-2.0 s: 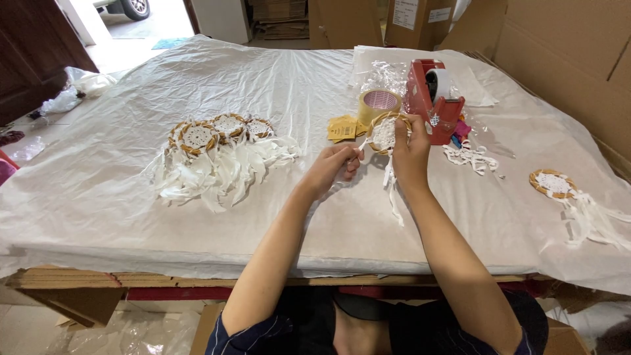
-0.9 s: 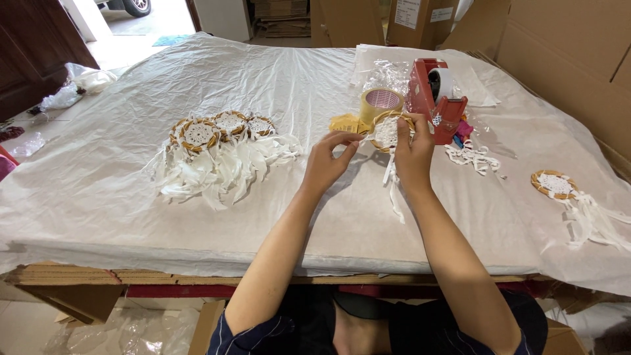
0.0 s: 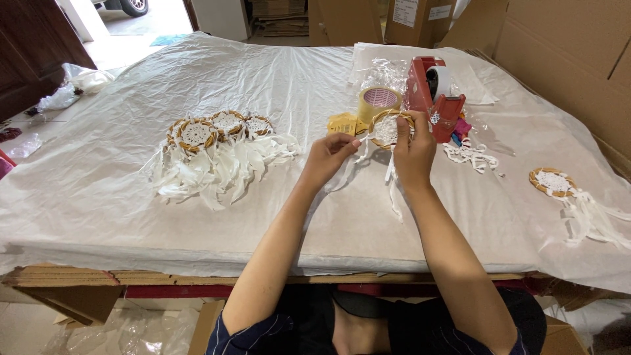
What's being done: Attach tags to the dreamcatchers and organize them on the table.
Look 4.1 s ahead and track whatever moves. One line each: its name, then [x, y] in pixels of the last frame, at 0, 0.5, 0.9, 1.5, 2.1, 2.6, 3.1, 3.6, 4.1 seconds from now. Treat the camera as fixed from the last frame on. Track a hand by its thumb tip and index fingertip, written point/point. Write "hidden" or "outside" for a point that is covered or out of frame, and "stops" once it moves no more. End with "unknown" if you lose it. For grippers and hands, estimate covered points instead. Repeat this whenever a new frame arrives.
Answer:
dreamcatcher with wicker hoop and white feathers: [388, 133] [398, 130] [407, 124] [437, 121] [428, 123] [401, 133] [409, 129] [412, 128] [414, 128]
left hand: [361, 144]/[360, 141] [359, 142]/[360, 143] [360, 152]/[362, 144] [329, 157]/[336, 150] [109, 230]/[77, 208] [393, 145]/[388, 141] [383, 135]/[384, 128] [382, 136]/[384, 135] [386, 142]/[383, 146]
right hand: [400, 118]/[401, 116] [415, 113]/[411, 113] [426, 112]/[422, 112] [456, 111]/[454, 110] [451, 112]/[445, 111] [413, 118]/[412, 115] [424, 114]/[422, 112] [430, 114]/[426, 112] [430, 116]/[427, 113]

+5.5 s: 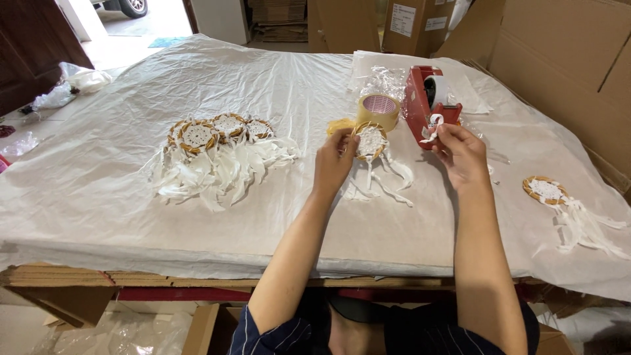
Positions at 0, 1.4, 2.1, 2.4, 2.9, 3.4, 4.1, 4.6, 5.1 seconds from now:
dreamcatcher with wicker hoop and white feathers: [370, 144] [375, 159] [375, 163] [377, 163] [373, 166] [371, 174] stops
white string loop: [433, 128] [382, 144] [379, 148] [383, 148] [387, 143] [387, 145] [372, 140] [376, 140] [361, 146]
left hand: [358, 137]/[354, 131] [368, 150]/[370, 151] [375, 158]/[371, 154] [377, 161]/[371, 157] [367, 163]/[369, 161] [373, 163]/[379, 145] [353, 139]/[361, 138] [364, 140]/[362, 137] [353, 136]/[351, 134]
right hand: [438, 126]/[440, 126] [394, 138]/[391, 131] [390, 141]/[395, 133] [391, 139]/[399, 131] [398, 135]/[404, 129] [397, 138]/[402, 132] [386, 146]/[391, 138] [389, 145]/[395, 137] [370, 162]/[374, 152]

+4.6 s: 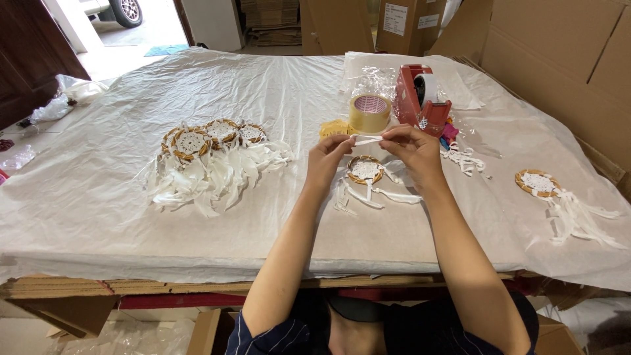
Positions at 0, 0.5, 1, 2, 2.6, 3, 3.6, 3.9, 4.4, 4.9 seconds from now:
white string loop: [367, 140] [352, 146] [365, 140] [371, 138] [351, 148] [348, 146] [350, 150] [351, 152] [344, 146] [343, 143]
left hand: [355, 140]/[353, 137] [345, 136]/[343, 135] [359, 143]/[354, 141] [354, 144]/[358, 134] [342, 135]/[334, 124] [340, 133]/[333, 125] [342, 136]/[340, 129] [342, 138]/[339, 130] [330, 131]/[326, 126] [327, 129]/[323, 124]
right hand: [380, 144]/[385, 136] [362, 162]/[365, 151] [378, 142]/[383, 135] [383, 138]/[389, 133] [361, 164]/[363, 155] [357, 173]/[357, 158] [349, 172]/[352, 161] [349, 172]/[353, 155] [354, 163]/[357, 151] [357, 155]/[358, 148]

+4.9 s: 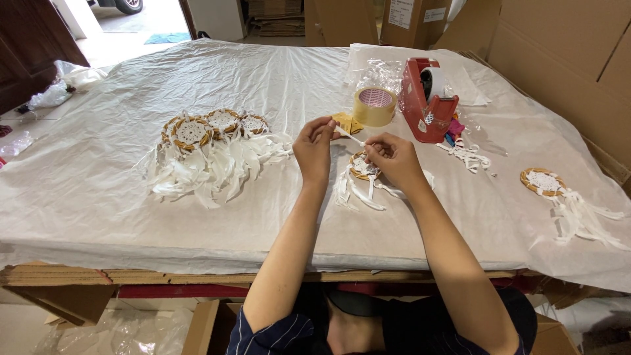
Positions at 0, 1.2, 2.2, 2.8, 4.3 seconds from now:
left hand: [334, 122]/[330, 117] [337, 121]/[333, 117] [347, 126]/[345, 121] [343, 124]/[340, 119] [342, 122]/[337, 118]

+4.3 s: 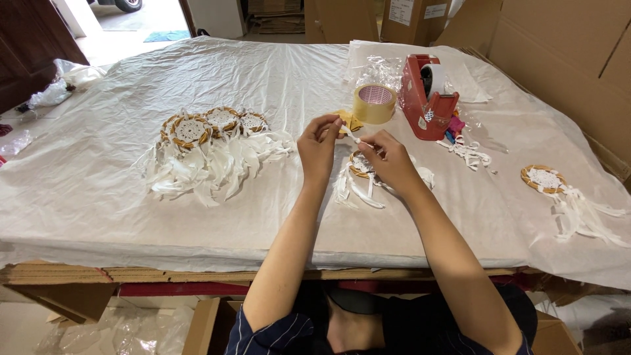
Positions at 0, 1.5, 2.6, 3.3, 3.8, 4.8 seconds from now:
left hand: [341, 119]/[337, 115] [341, 118]/[337, 113] [337, 117]/[333, 113] [341, 119]/[336, 115] [341, 121]/[337, 117] [358, 127]/[354, 120]

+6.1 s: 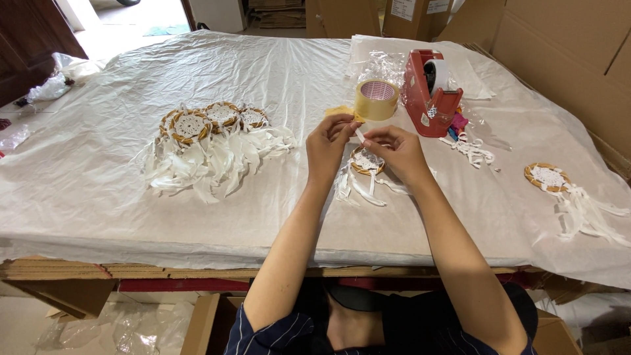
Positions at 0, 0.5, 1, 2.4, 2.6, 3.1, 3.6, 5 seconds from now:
dreamcatcher with wicker hoop and white feathers: [368, 162] [368, 162] [368, 162] [368, 162] [368, 162] [368, 162] [368, 162] [370, 128]
white string loop: [360, 136] [364, 132] [363, 133] [360, 136] [360, 135] [366, 139] [374, 123] hidden
left hand: [356, 123]/[351, 115] [360, 131]/[352, 118] [363, 139]/[352, 115] [354, 123]/[353, 124] [353, 123]/[352, 125] [369, 135]/[367, 131] [358, 128]/[349, 115] [359, 120]/[356, 114]
right hand: [360, 144]/[365, 130] [368, 140]/[372, 134] [368, 139]/[371, 132] [361, 146]/[367, 133] [361, 144]/[368, 132] [364, 140]/[369, 129] [379, 128]/[383, 124] [380, 127]/[384, 123]

